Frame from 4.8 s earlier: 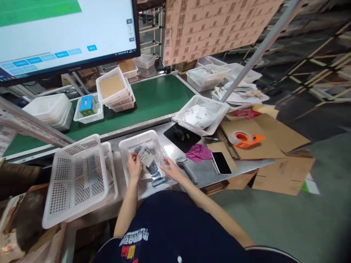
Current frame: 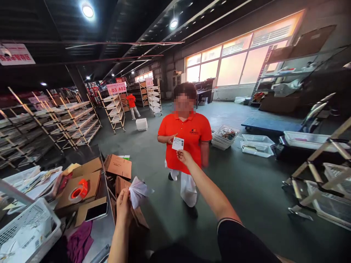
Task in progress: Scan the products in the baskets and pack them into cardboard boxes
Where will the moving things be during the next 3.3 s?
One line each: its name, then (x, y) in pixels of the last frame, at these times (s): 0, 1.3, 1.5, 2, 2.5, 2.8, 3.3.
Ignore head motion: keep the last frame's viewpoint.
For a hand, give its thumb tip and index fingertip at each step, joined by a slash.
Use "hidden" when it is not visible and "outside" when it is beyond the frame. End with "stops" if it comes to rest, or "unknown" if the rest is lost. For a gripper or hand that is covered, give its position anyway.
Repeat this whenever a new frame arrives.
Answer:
crumpled white wrapper: (138, 192) outside outside outside outside outside outside
left hand: (128, 188)/(131, 193) outside outside outside outside outside outside

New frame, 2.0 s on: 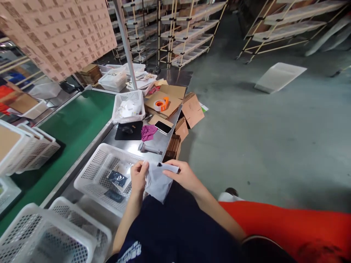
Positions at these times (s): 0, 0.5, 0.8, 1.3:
crumpled white wrapper: (159, 180) (160, 179) (163, 176) (167, 166)
left hand: (147, 161)/(147, 169) (149, 163)/(149, 164) (163, 169)/(161, 169) (160, 181)/(159, 163)
right hand: (162, 172)/(162, 170) (162, 169)/(163, 169) (163, 170)/(163, 160) (164, 157)/(169, 157)

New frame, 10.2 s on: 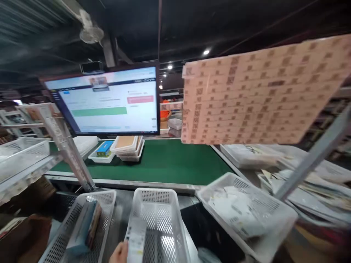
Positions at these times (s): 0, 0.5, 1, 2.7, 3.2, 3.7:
white barcode label with yellow mark: hidden (147, 242) outside hidden (151, 238) (146, 256)

